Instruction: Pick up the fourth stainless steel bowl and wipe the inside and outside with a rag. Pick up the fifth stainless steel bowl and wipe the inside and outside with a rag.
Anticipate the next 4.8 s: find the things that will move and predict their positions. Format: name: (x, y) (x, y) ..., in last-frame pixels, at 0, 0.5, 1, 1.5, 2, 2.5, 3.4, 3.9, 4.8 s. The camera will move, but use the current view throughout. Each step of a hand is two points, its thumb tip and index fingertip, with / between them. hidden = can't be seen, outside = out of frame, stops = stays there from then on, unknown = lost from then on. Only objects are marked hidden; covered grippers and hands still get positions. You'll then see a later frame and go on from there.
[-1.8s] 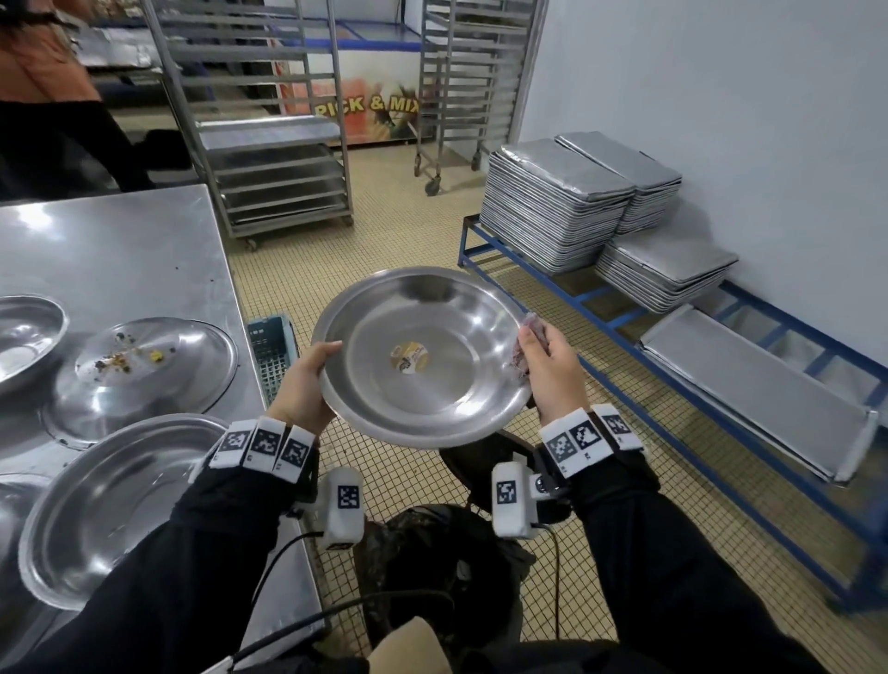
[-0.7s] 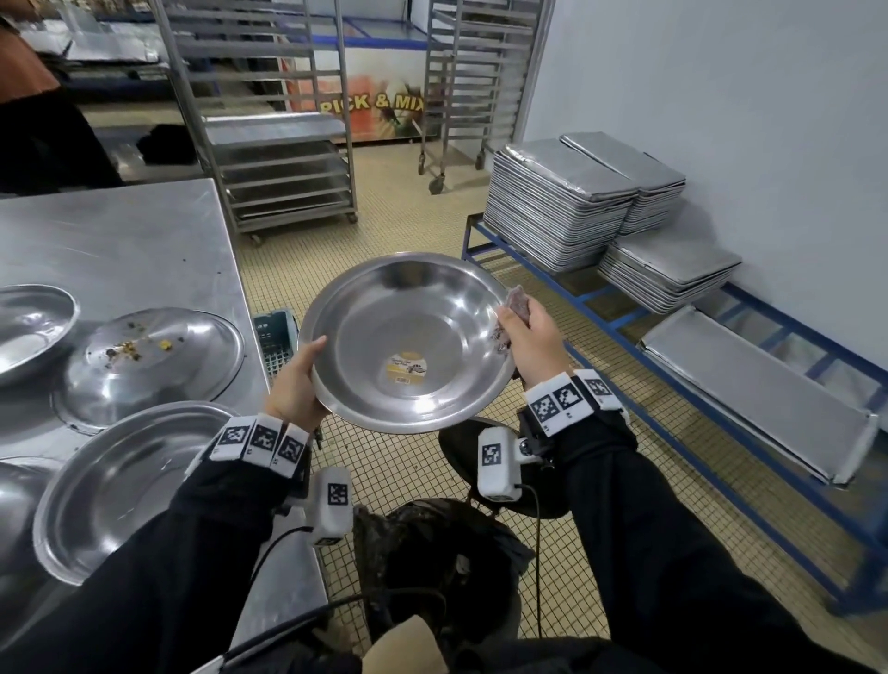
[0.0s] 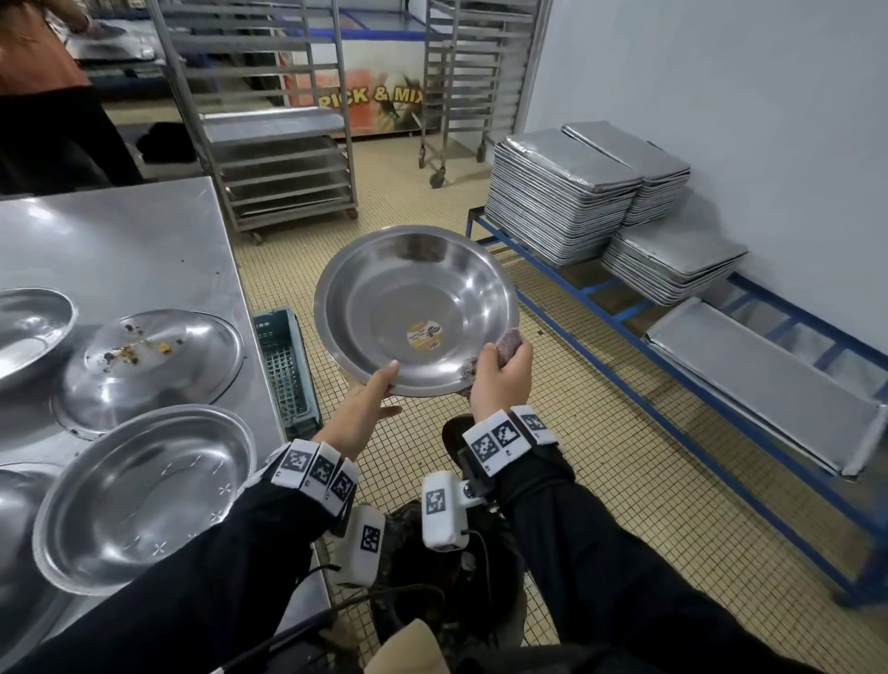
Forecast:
wide stainless steel bowl with sticker: (416, 310) (432, 361) (434, 295) (247, 305) outside outside stops
stainless steel bowl with dark-edged rim: (148, 368) (148, 368) (148, 368) (148, 368) (148, 368) (148, 368) (148, 368) (148, 368) (131, 344)
grey-purple rag: (505, 346) (535, 335) (523, 337) (373, 299) outside outside outside (125, 312) (230, 315)
left hand: (397, 357)/(406, 363) (352, 329)/(383, 342) (408, 346)/(421, 346) (43, 310)/(67, 299) outside outside outside outside (117, 356)/(104, 393)
right hand: (494, 347)/(501, 336) (525, 333)/(520, 339) (508, 337)/(522, 330) (341, 309)/(344, 300) outside outside outside (112, 296)/(122, 306) (217, 311)/(220, 310)

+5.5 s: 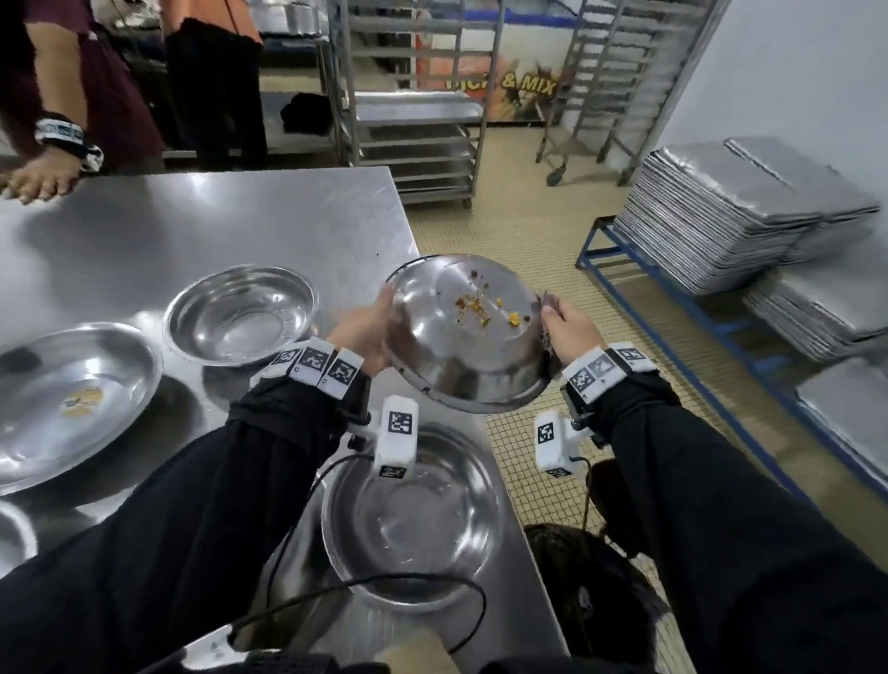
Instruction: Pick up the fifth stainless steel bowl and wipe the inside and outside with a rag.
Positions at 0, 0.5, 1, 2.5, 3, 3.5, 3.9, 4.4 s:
stainless steel bowl with dark-edged rim: (468, 332) (602, 410) (671, 443) (638, 447) (676, 463) (682, 464) (667, 467) (689, 482)
grey-purple rag: (548, 317) (720, 416) (788, 435) (721, 504) (693, 414) (725, 431) (711, 471) (709, 422)
left hand: (402, 279)/(416, 318) (518, 363)/(534, 377) (586, 390)/(601, 408) (577, 413)/(594, 429) (617, 418)/(643, 437) (618, 416)/(641, 438) (590, 416)/(621, 441) (619, 424)/(639, 448)
right hand: (552, 308)/(547, 304) (725, 401)/(718, 386) (801, 417)/(788, 391) (744, 486)/(727, 459) (714, 413)/(698, 374) (693, 454)/(685, 403) (718, 488)/(718, 437) (723, 429)/(716, 394)

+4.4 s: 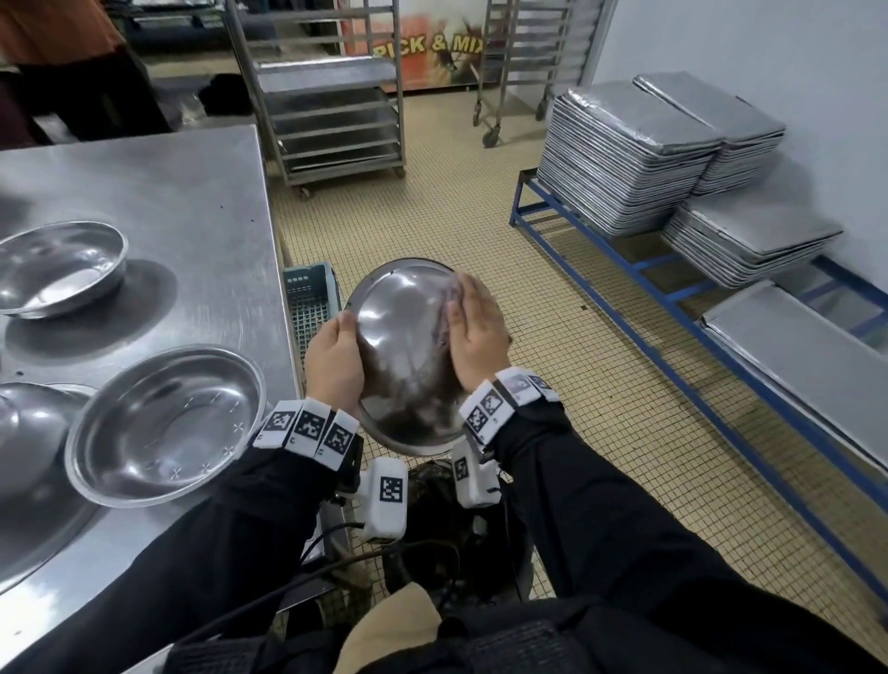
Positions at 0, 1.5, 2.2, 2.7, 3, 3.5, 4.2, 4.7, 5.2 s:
stainless steel bowl with dark-edged rim: (412, 356) (435, 388) (442, 403) (440, 388) (447, 381) (449, 382) (430, 399) (413, 384) (405, 370)
grey-purple rag: (454, 306) (486, 332) (473, 336) (469, 326) (500, 351) (509, 334) (503, 326) (466, 322) (476, 346)
left hand: (343, 310)/(367, 332) (392, 325)/(392, 352) (425, 344)/(419, 367) (418, 317)/(419, 353) (412, 311)/(412, 350) (410, 312)/(409, 352) (392, 337)/(399, 339) (378, 312)/(374, 351) (357, 303)/(360, 346)
right hand: (456, 308)/(466, 281) (497, 324)/(492, 313) (480, 329)/(478, 338) (456, 349)/(458, 324) (503, 344)/(503, 331) (517, 333)/(517, 319) (499, 322)/(499, 334) (466, 336)/(483, 311) (473, 354)/(487, 325)

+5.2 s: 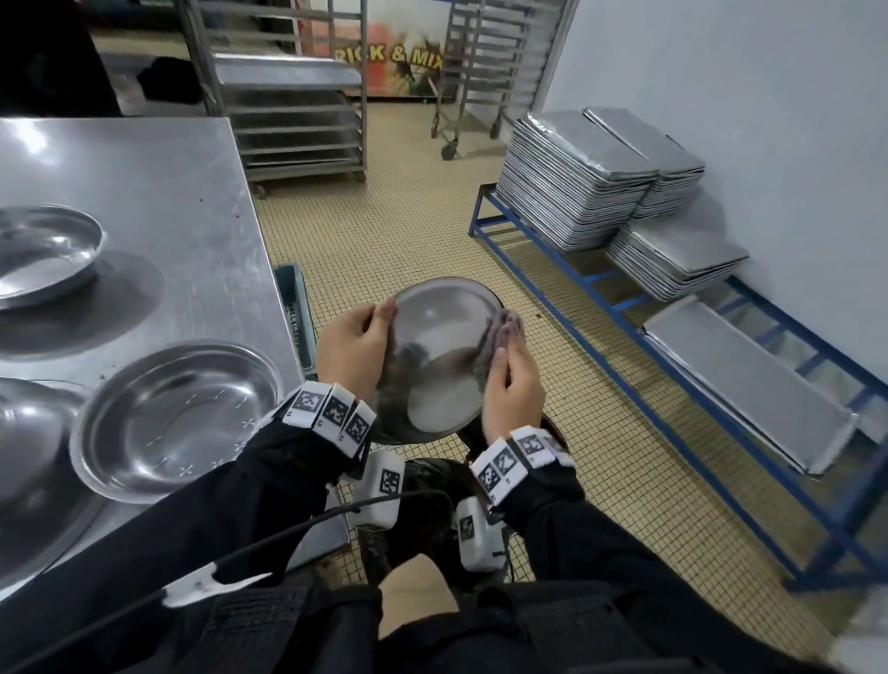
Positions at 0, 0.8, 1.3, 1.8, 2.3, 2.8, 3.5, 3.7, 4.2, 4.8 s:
stainless steel bowl with dark-edged rim: (437, 361) (450, 362) (442, 375) (456, 364) (457, 364) (453, 378) (462, 385) (463, 380) (465, 394) (482, 371)
grey-purple rag: (494, 341) (542, 341) (482, 328) (501, 315) (506, 313) (486, 339) (525, 384) (541, 366) (490, 351) (543, 324)
left hand: (392, 299)/(395, 339) (403, 304)/(409, 307) (457, 299)/(446, 322) (444, 291)/(438, 317) (448, 290)/(438, 320) (437, 300)/(429, 331) (432, 305)/(418, 341) (420, 311)/(422, 322) (469, 324)/(453, 344) (453, 296)/(446, 336)
right hand: (494, 347)/(502, 323) (545, 322)/(535, 321) (488, 311)/(488, 310) (504, 317)/(516, 310) (488, 326)/(496, 297) (486, 345)/(489, 322) (536, 374)/(525, 372) (552, 354)/(537, 360) (497, 335)/(500, 324) (544, 344)/(538, 332)

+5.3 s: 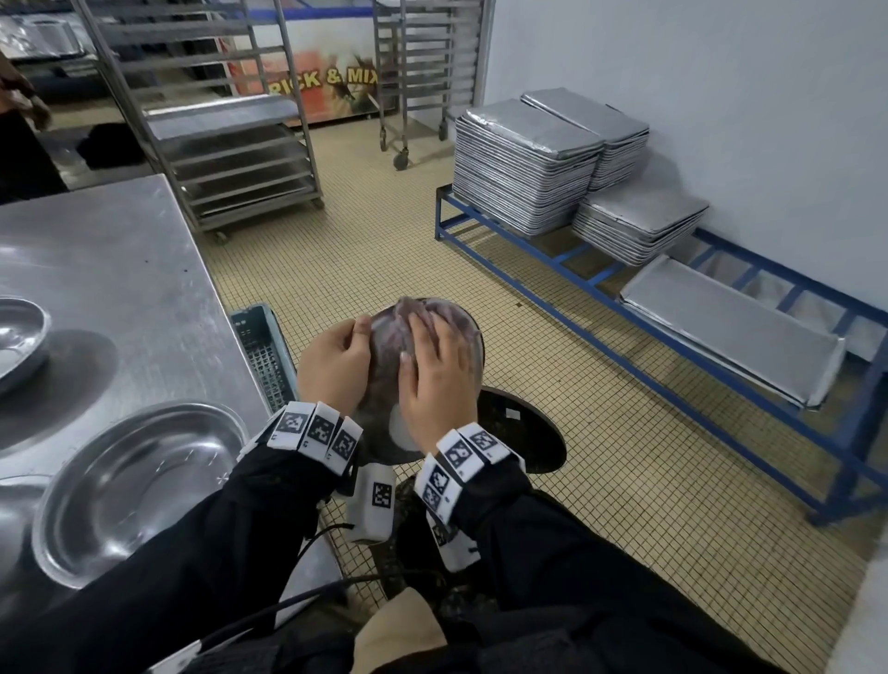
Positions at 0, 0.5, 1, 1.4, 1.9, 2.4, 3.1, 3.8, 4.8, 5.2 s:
stainless steel bowl with dark-edged rim: (413, 381) (415, 367) (428, 339) (419, 290) (409, 353) (407, 339) (408, 337) (394, 329) (393, 276) (392, 269)
grey-purple rag: (416, 327) (491, 377) (527, 358) (508, 345) (477, 348) (390, 366) (437, 301) (427, 375) (419, 347) (443, 323)
left hand: (366, 314)/(371, 354) (342, 307)/(349, 348) (355, 307)/(353, 298) (393, 346)/(381, 325) (351, 343)/(361, 344) (350, 314)/(357, 333) (351, 305)/(362, 322) (336, 308)/(346, 324) (330, 277)/(342, 292) (323, 261)/(334, 282)
right hand: (406, 351)/(415, 317) (512, 354)/(483, 384) (495, 370)/(496, 366) (485, 341)/(497, 330) (473, 346)/(472, 338) (401, 390)/(389, 367) (431, 313)/(439, 301) (425, 358)/(427, 378) (415, 351)/(409, 337) (423, 347)/(422, 314)

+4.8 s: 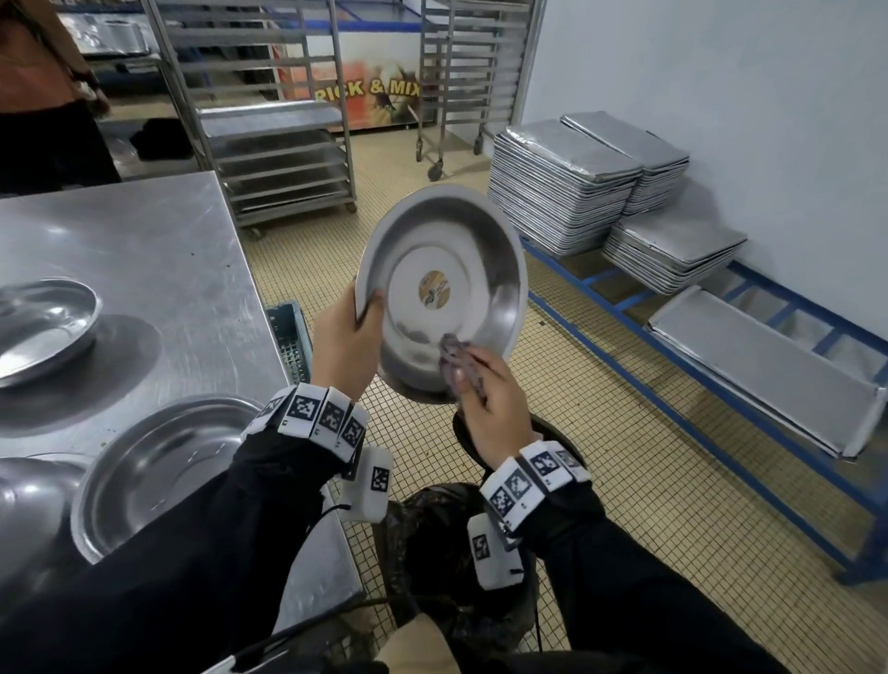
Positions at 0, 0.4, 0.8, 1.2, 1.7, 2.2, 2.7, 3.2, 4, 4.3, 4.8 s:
stainless steel bowl with dark-edged rim: (441, 292) (442, 285) (440, 293) (430, 310) (430, 250) (420, 285) (410, 271) (433, 300) (397, 268) (374, 299) (412, 316)
grey-purple rag: (459, 364) (482, 342) (507, 321) (536, 302) (527, 314) (402, 356) (443, 340) (501, 308) (495, 326) (465, 355) (460, 344)
left hand: (380, 288)/(389, 303) (375, 272)/(384, 294) (374, 283)/(383, 305) (355, 293)/(366, 298) (404, 316)/(387, 288) (355, 292)/(362, 292) (350, 276)/(361, 285) (365, 307)/(376, 307) (371, 334)/(369, 320) (334, 337)/(343, 334) (356, 306)/(365, 328)
right hand: (455, 368)/(449, 353) (462, 364)/(462, 330) (478, 345)/(503, 308) (522, 303)/(529, 305) (509, 308)/(518, 302) (389, 378)/(393, 342) (413, 364)/(411, 331) (502, 303)/(533, 279) (482, 323)/(480, 328) (448, 368)/(455, 360) (445, 372)/(457, 336)

